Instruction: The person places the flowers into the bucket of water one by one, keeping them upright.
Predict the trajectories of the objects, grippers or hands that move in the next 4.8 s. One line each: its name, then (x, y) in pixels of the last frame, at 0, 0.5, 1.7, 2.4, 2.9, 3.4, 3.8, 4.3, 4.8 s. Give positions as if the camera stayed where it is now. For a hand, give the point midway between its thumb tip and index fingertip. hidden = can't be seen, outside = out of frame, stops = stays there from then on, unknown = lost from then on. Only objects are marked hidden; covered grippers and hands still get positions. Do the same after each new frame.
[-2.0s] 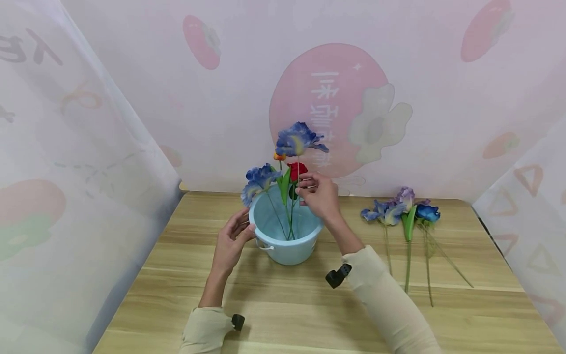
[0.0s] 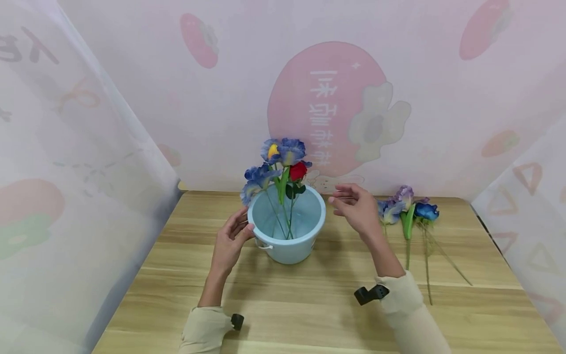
purple iris flower: (404, 196) (404, 196) (404, 196) (404, 196) (404, 196) (407, 192) (413, 184) (401, 194) (393, 200)
pink tulip with green leaves: (408, 227) (408, 227) (408, 227) (408, 228) (410, 226) (419, 220) (423, 214) (414, 220) (408, 226)
right hand: (321, 193) (353, 199) (404, 224) (399, 225) (398, 227) (406, 220) (411, 214) (401, 220) (395, 229)

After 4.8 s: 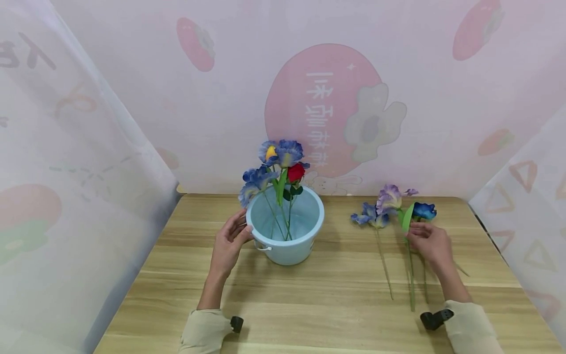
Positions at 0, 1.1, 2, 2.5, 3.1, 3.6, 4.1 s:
purple iris flower: (391, 200) (387, 202) (391, 201) (400, 180) (398, 153) (384, 132) (361, 115)
pink tulip with green leaves: (406, 226) (399, 241) stops
right hand: (393, 229) (405, 226) (406, 230) (404, 216) (391, 195) (369, 182) (342, 169)

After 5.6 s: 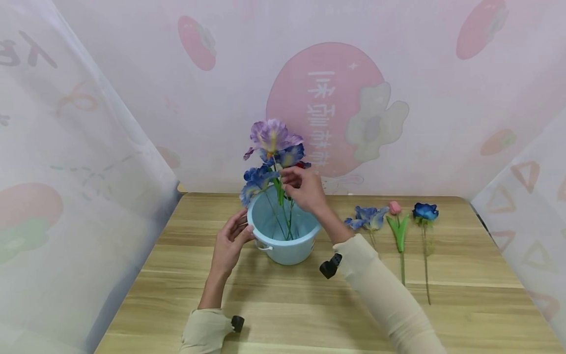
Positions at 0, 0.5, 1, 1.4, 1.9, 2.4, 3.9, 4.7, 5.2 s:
purple iris flower: (272, 139) (267, 153) (266, 156) stops
pink tulip with green leaves: (401, 240) (401, 240) (401, 240) (401, 240) (401, 240) (401, 240) (401, 240) (400, 238) (410, 223)
right hand: (272, 180) (270, 192) (269, 194) (286, 190) (322, 188) (363, 195) (396, 235) (390, 238) (399, 225)

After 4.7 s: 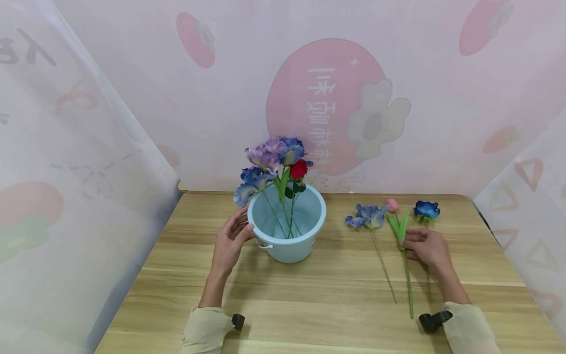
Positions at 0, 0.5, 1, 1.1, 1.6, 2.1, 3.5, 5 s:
pink tulip with green leaves: (402, 237) (411, 222) (407, 195) (403, 191) (388, 173) (374, 162) (321, 165) (307, 190)
right hand: (391, 237) (400, 223) (393, 200) (390, 196) (374, 180) (360, 167) (309, 168) (302, 185)

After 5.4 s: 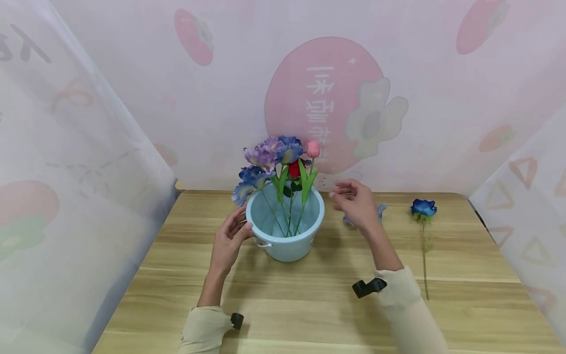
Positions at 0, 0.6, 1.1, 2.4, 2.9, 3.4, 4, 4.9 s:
dark blue rose: (424, 208) (424, 208) (424, 208) (424, 208) (428, 208) (431, 194) (424, 171) (382, 136)
right hand: (322, 189) (369, 200) (399, 212) (413, 232) (410, 235) (408, 223) (396, 202) (354, 173)

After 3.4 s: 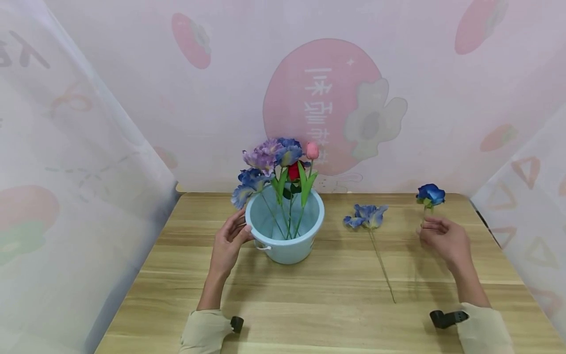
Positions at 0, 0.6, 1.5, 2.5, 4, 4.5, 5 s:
dark blue rose: (431, 196) (422, 172) (380, 138) (337, 117) (307, 167) stops
right hand: (408, 224) (397, 203) (353, 174) (311, 157) (292, 189) (312, 189) (348, 197)

